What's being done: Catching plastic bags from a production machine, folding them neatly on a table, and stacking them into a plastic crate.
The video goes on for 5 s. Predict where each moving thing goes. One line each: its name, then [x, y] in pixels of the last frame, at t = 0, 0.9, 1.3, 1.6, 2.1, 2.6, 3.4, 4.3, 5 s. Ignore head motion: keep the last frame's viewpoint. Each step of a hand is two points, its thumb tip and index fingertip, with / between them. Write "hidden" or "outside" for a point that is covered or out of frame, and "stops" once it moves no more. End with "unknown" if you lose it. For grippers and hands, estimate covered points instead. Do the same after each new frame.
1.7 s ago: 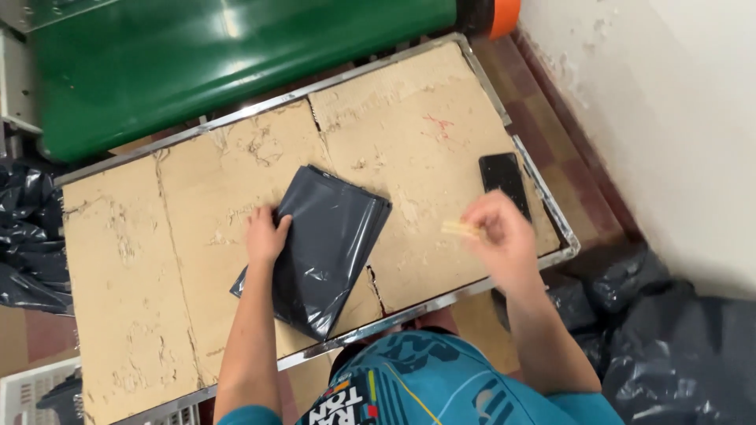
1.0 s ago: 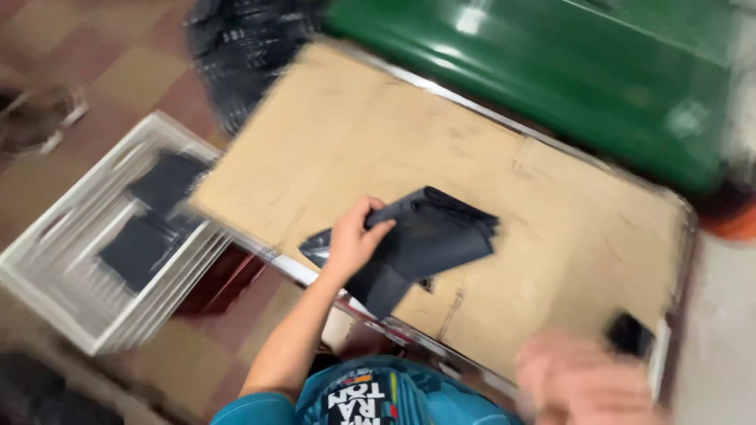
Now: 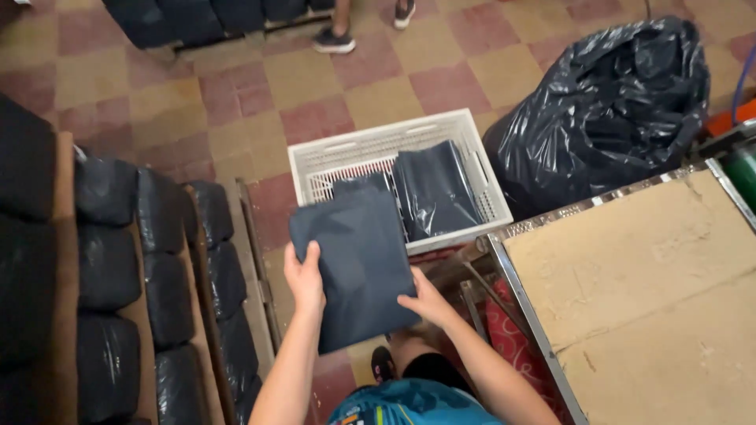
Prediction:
black plastic bag: [354, 269] [357, 194] [358, 203] [360, 180] [361, 194] [359, 203] [386, 205] stops
left hand: [313, 241]/[306, 236] [330, 195]/[326, 193] [336, 207]/[321, 199] [361, 206]/[358, 185] [358, 237]/[358, 203] [354, 254]/[358, 230] [337, 288]/[339, 267] outside [612, 412]/[617, 399]
right hand: [396, 297]/[399, 269] [391, 222]/[399, 215] [396, 231]/[399, 227] [368, 197]/[364, 187] [375, 220]/[368, 207] [380, 253]/[373, 229] [428, 293]/[436, 278] outside outside

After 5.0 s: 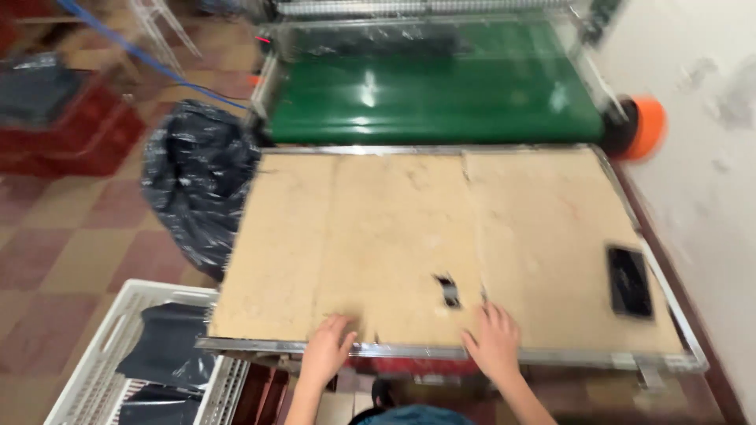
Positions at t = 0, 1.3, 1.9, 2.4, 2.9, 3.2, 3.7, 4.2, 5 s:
black plastic bag: [372, 41] [372, 41] [377, 104] [391, 172] [438, 270] [387, 223] [387, 209] [389, 209] [391, 219]
left hand: [353, 335]/[352, 321] [366, 171]/[365, 173] [354, 148]/[355, 150] [299, 244]/[291, 244] [221, 370]/[202, 372] [323, 151]/[293, 136] [267, 289]/[258, 300] [268, 287]/[263, 295] [314, 282]/[307, 272]
right hand: [461, 330]/[479, 305] [451, 257]/[475, 236] [453, 255]/[474, 235] [500, 233]/[533, 217] [563, 399]/[574, 381] [524, 209]/[531, 210] [511, 279]/[519, 285] [517, 295]/[515, 295] [483, 298]/[492, 282]

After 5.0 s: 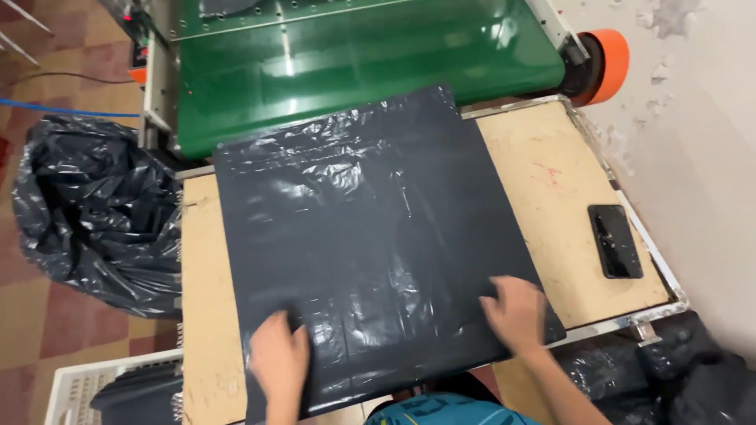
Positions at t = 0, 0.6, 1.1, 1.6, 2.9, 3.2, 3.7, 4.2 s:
black plastic bag: [372, 248] [374, 229] [367, 228] [372, 217] [379, 255] [387, 269] [390, 277] [390, 251]
left hand: [297, 331]/[285, 319] [288, 229]/[244, 228] [321, 182]/[304, 158] [330, 157]/[325, 150] [276, 244]/[264, 258] [221, 267]/[222, 257] [263, 237]/[260, 219] [235, 265]/[227, 259]
right hand: [486, 298]/[492, 280] [470, 165]/[494, 148] [468, 154]/[477, 148] [469, 136]/[484, 130] [491, 190]/[485, 193] [499, 193]/[487, 203] [450, 181]/[444, 168] [505, 176]/[504, 178]

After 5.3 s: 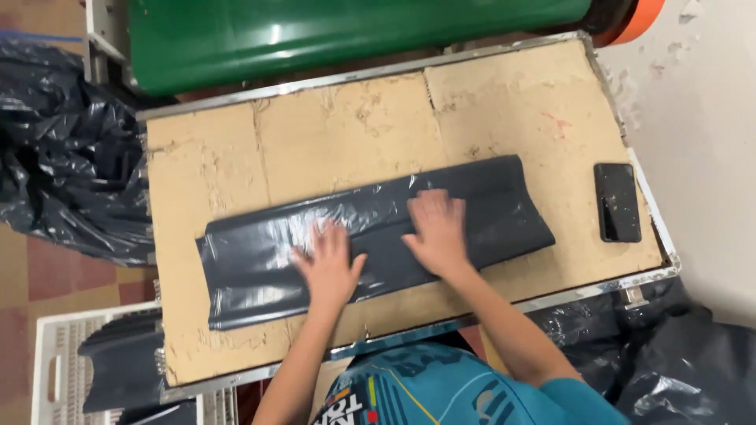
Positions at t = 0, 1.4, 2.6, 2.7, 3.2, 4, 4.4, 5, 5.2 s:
black plastic bag: [376, 242] [436, 240] [451, 233] [455, 234] [453, 232] outside outside outside outside
left hand: [364, 256]/[342, 227] [344, 219]/[364, 237] [430, 196]/[426, 181] [434, 186]/[428, 181] [450, 173]/[436, 158] outside outside outside outside
right hand: [405, 233]/[411, 199] [430, 293]/[421, 293] [512, 200]/[511, 202] [517, 206]/[512, 211] [520, 222]/[547, 187] outside outside outside outside

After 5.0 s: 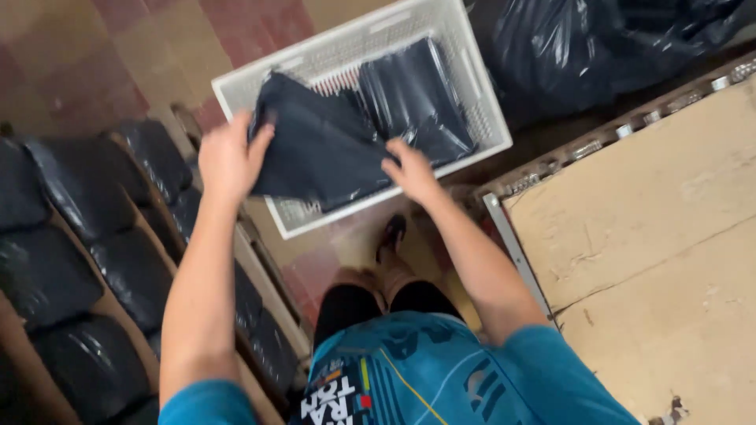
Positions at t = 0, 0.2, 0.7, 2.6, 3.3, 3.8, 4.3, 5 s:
black plastic bag: [317, 148] [323, 122] [341, 140] [344, 150] stops
left hand: [270, 129]/[251, 123] [285, 91]/[274, 82] [334, 102]/[330, 97] [504, 405]/[527, 395] outside/[698, 388] [622, 368]/[646, 336] [696, 322]/[698, 311] [726, 311]/[708, 304]
right hand: [383, 162]/[387, 146] [381, 152]/[385, 140] [386, 174]/[390, 170] unknown

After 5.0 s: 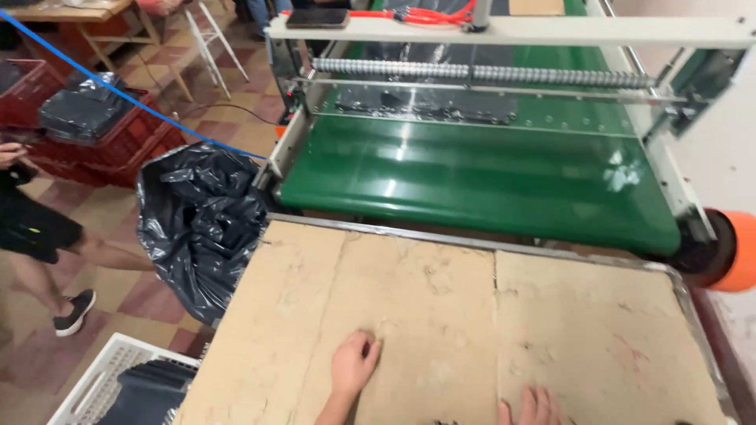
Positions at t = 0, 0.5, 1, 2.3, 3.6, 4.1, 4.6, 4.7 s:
black plastic bag: [425, 89] [425, 89] [425, 89] [373, 410] [376, 394] [357, 412] outside outside
left hand: [379, 341]/[372, 347] [389, 328]/[381, 339] [394, 236]/[398, 239] outside outside outside outside outside
right hand: [502, 398]/[525, 384] [502, 400]/[523, 382] [500, 408]/[525, 392] outside outside outside outside outside

